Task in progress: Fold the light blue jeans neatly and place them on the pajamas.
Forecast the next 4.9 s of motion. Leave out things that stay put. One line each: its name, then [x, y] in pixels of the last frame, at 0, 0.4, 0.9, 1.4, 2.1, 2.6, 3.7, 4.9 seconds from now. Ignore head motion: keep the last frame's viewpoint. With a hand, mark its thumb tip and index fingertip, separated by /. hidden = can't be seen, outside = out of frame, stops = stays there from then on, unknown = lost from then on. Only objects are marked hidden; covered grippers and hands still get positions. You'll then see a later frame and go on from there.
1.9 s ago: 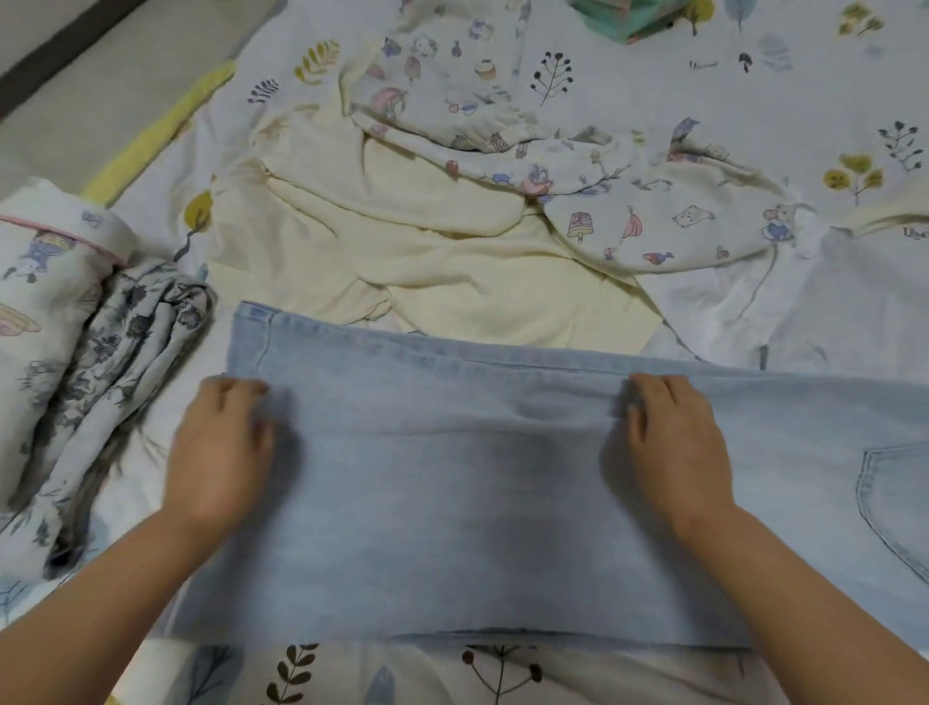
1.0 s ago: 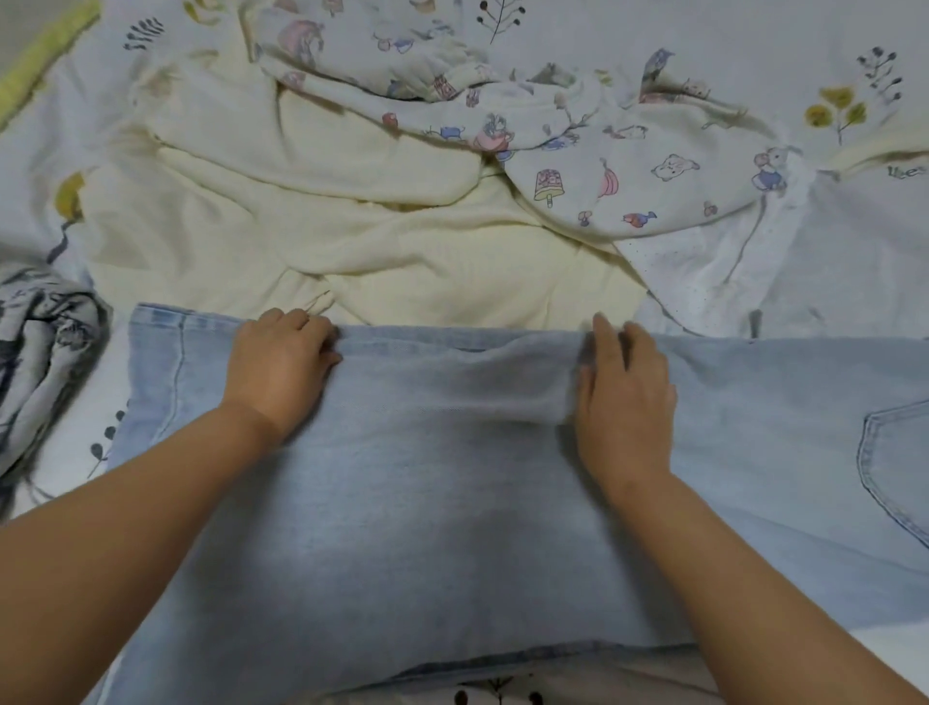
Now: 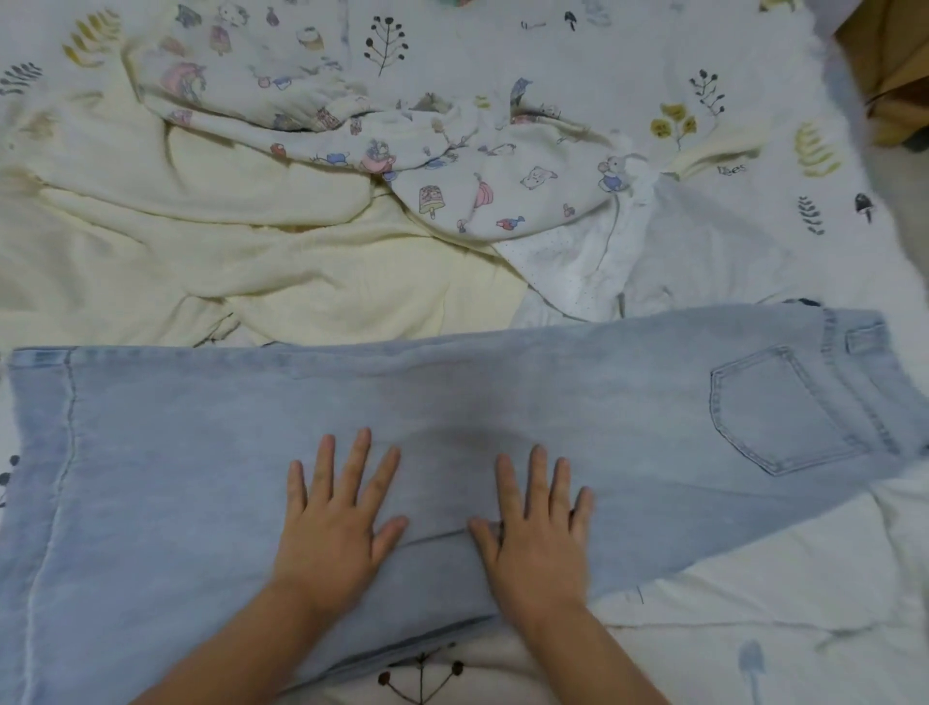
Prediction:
light blue jeans: [464, 480] [464, 480] [517, 454] [544, 470] [570, 458] [591, 452] [611, 455] [664, 456]
left hand: [404, 492]/[381, 469] [359, 506]/[322, 454] [55, 619]/outside [364, 444]/[347, 418] [446, 483]/[456, 480] [376, 405]/[367, 424] [493, 445]/[443, 389] [550, 457]/[512, 406]
right hand: [472, 505]/[511, 446] [489, 569]/[506, 502] [500, 553]/[494, 502] [564, 468]/[550, 429] [501, 440]/[507, 439] [585, 419]/[616, 443] [548, 514]/[566, 459] [893, 390]/outside

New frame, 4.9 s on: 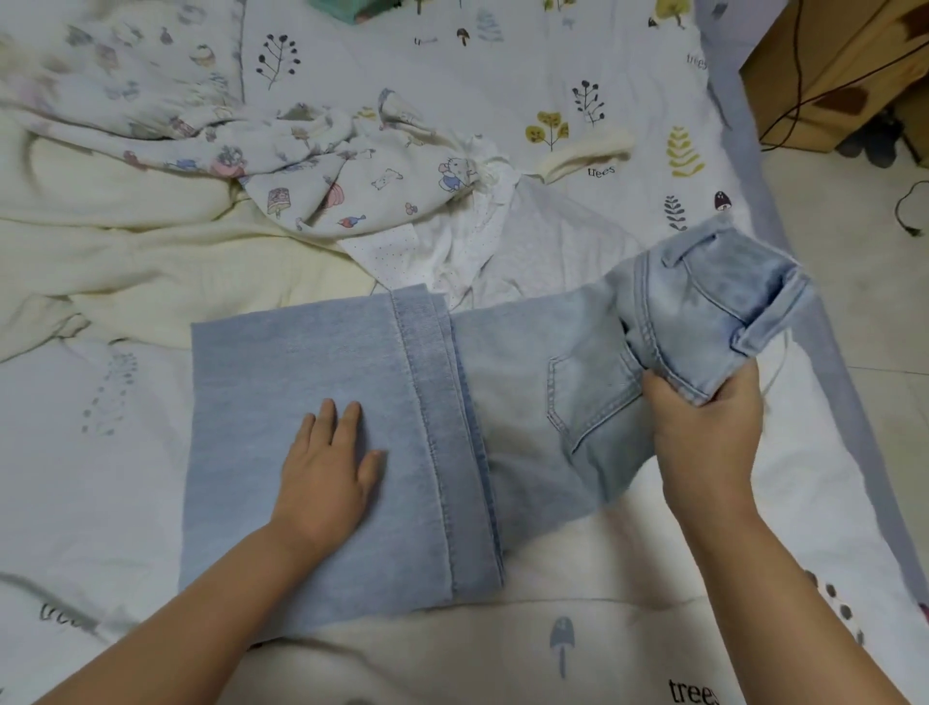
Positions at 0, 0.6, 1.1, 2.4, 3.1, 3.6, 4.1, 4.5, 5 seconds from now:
light blue jeans: [464, 436] [357, 461] [351, 460] [347, 466] [311, 483] outside outside outside outside
left hand: [376, 443]/[348, 396] [285, 417]/[285, 406] [248, 396]/[204, 334] [241, 427]/[192, 395] [164, 441]/[109, 386] outside unknown
right hand: [647, 364]/[688, 324] [347, 548]/[337, 510] [434, 555]/[431, 493] [455, 456]/[479, 412] [421, 400]/[424, 379] outside outside outside outside

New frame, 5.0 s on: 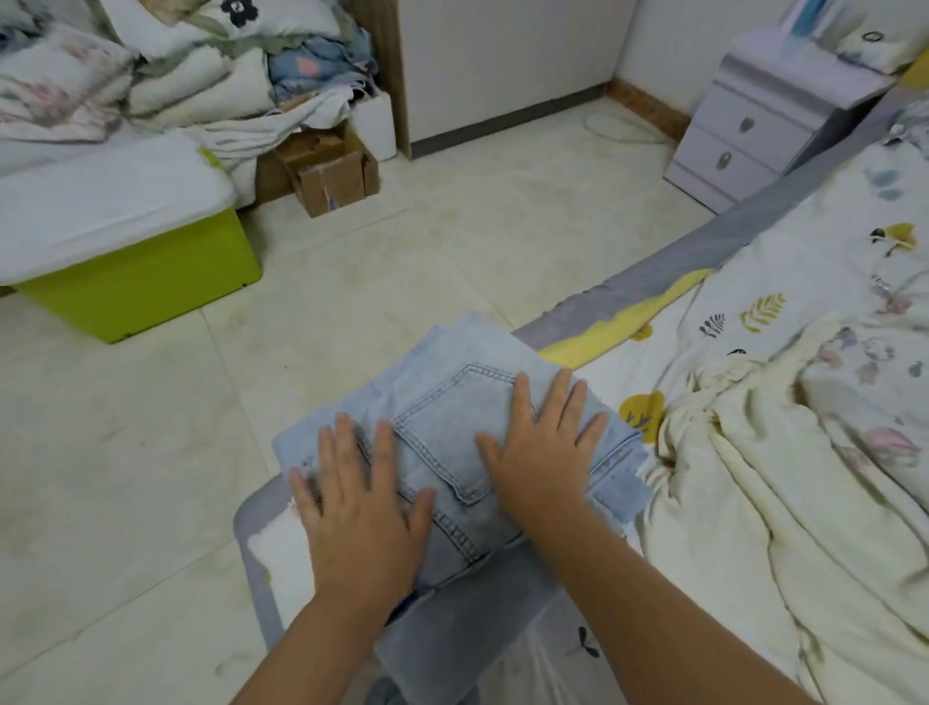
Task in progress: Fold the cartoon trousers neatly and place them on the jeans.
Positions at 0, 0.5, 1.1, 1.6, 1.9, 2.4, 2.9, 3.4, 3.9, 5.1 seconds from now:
light blue jeans: [457, 487] [636, 495] [636, 495] [636, 495] [636, 495] [636, 495] [636, 495] [636, 495] [636, 495] hidden
white cartoon-print trousers: [878, 414] [878, 414] [878, 414] [878, 414] [878, 414] [885, 547] outside outside hidden hidden
left hand: [429, 487]/[382, 429] [444, 479]/[410, 437] [780, 550]/[768, 540] outside outside outside outside unknown
right hand: [479, 428]/[524, 368] [511, 433]/[525, 400] [880, 681]/[848, 641] outside outside outside outside unknown

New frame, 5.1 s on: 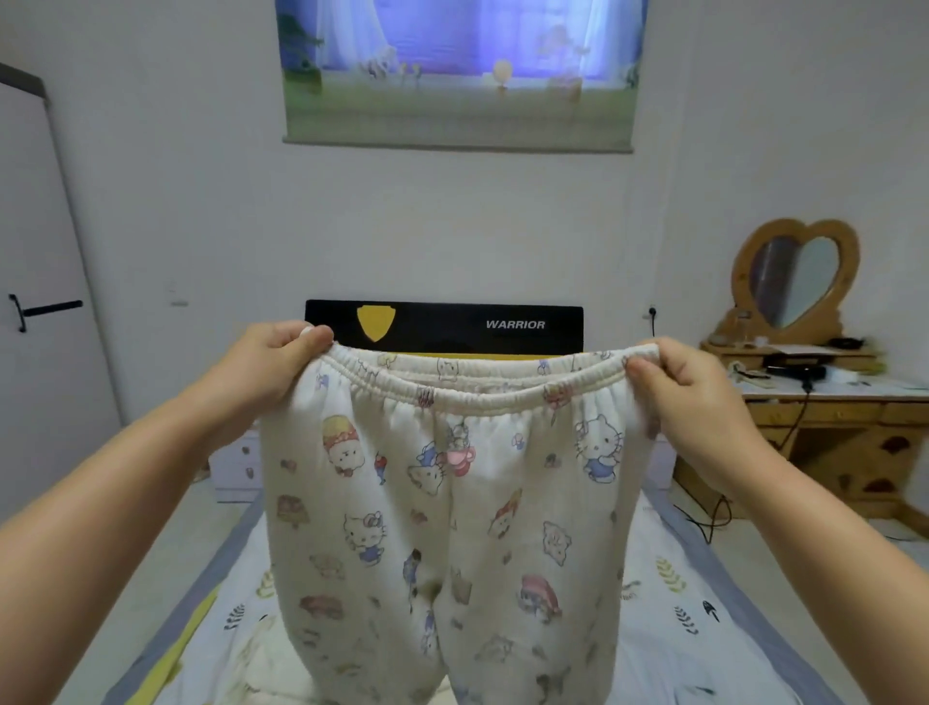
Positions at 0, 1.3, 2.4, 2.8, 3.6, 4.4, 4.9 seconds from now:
white cartoon-print trousers: [450, 581] outside outside outside outside outside outside
left hand: [331, 326]/[334, 363] [558, 617]/[542, 601] [631, 652]/[631, 661] [679, 699]/[687, 658] outside outside outside
right hand: [624, 354]/[612, 376] [745, 688]/[747, 679] outside outside outside outside outside

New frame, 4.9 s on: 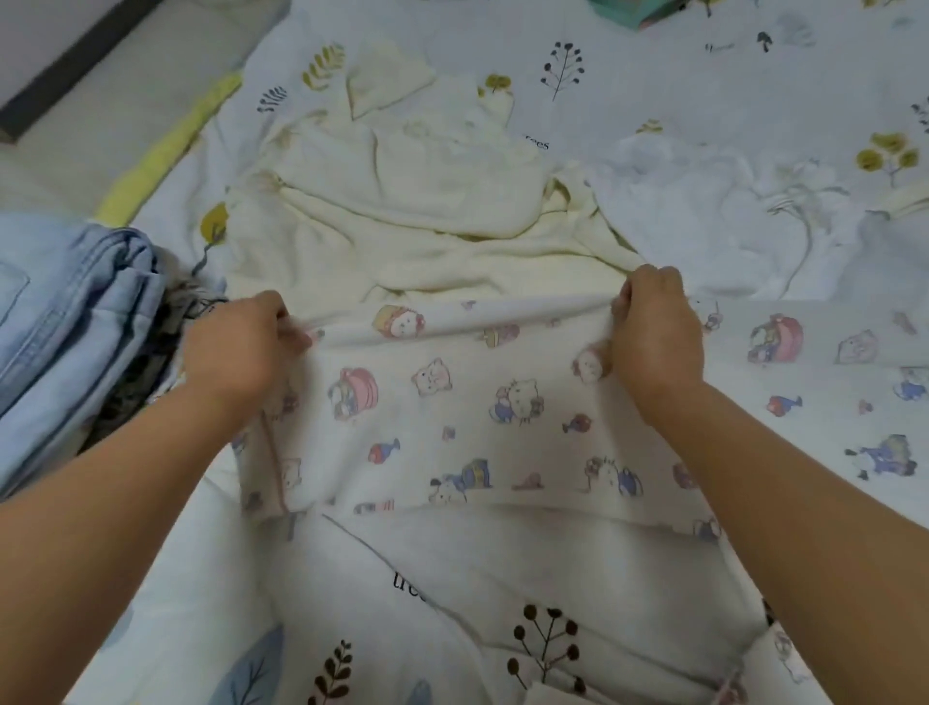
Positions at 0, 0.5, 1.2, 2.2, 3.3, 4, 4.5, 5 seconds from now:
white cartoon-print trousers: [653, 429] [690, 454] [690, 454] [675, 490] [601, 524] [601, 524] [601, 524] [676, 529]
left hand: [298, 328]/[271, 322] [350, 417]/[332, 372] [613, 597]/[620, 584] outside/[405, 658] [351, 559]/[325, 488] [575, 569]/[578, 526] [884, 693]/[863, 627] [877, 661]/[887, 646]
right hand: [634, 301]/[627, 291] [520, 431]/[531, 381] outside/[647, 643] [818, 517]/[826, 528] [541, 579]/[580, 503] [754, 657]/[736, 609] outside outside

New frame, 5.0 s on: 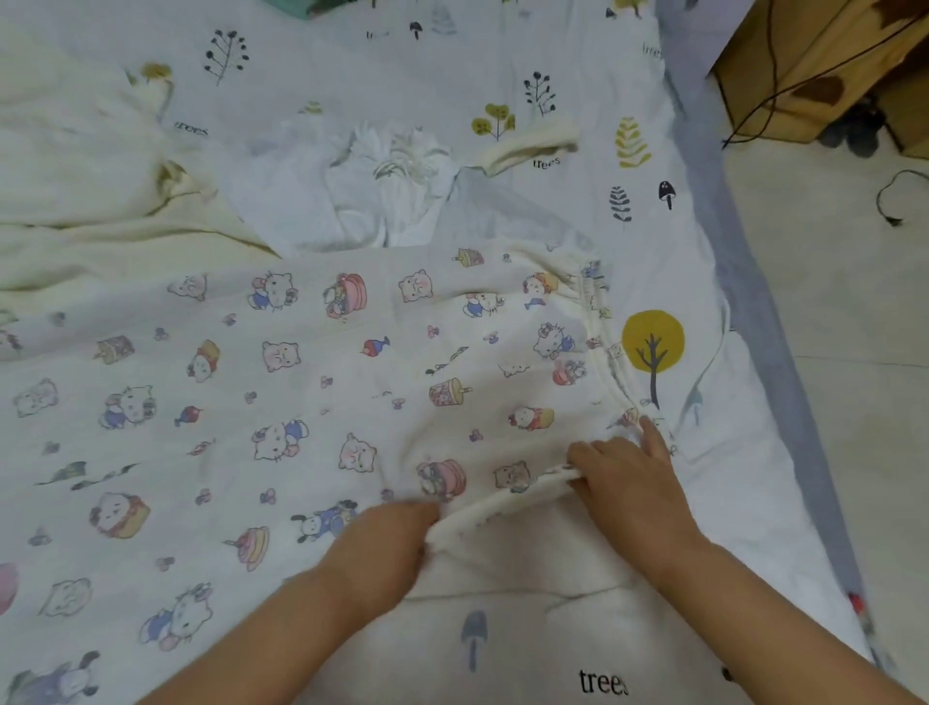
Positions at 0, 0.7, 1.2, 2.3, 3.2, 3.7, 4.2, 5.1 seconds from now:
white cartoon-print trousers: [247, 465] [334, 358] [336, 367] [380, 394] [376, 393] [296, 378] [333, 385] [294, 402]
left hand: [425, 529]/[445, 516] [364, 255]/[342, 254] [364, 256]/[344, 268] [469, 375]/[466, 321] [190, 410]/[190, 417] outside outside outside
right hand: [570, 472]/[573, 465] [581, 262]/[589, 263] [569, 281]/[590, 296] [565, 376]/[593, 334] [281, 442]/[268, 373] [256, 284]/[259, 294] [172, 441]/[183, 398] [149, 465]/[185, 397]

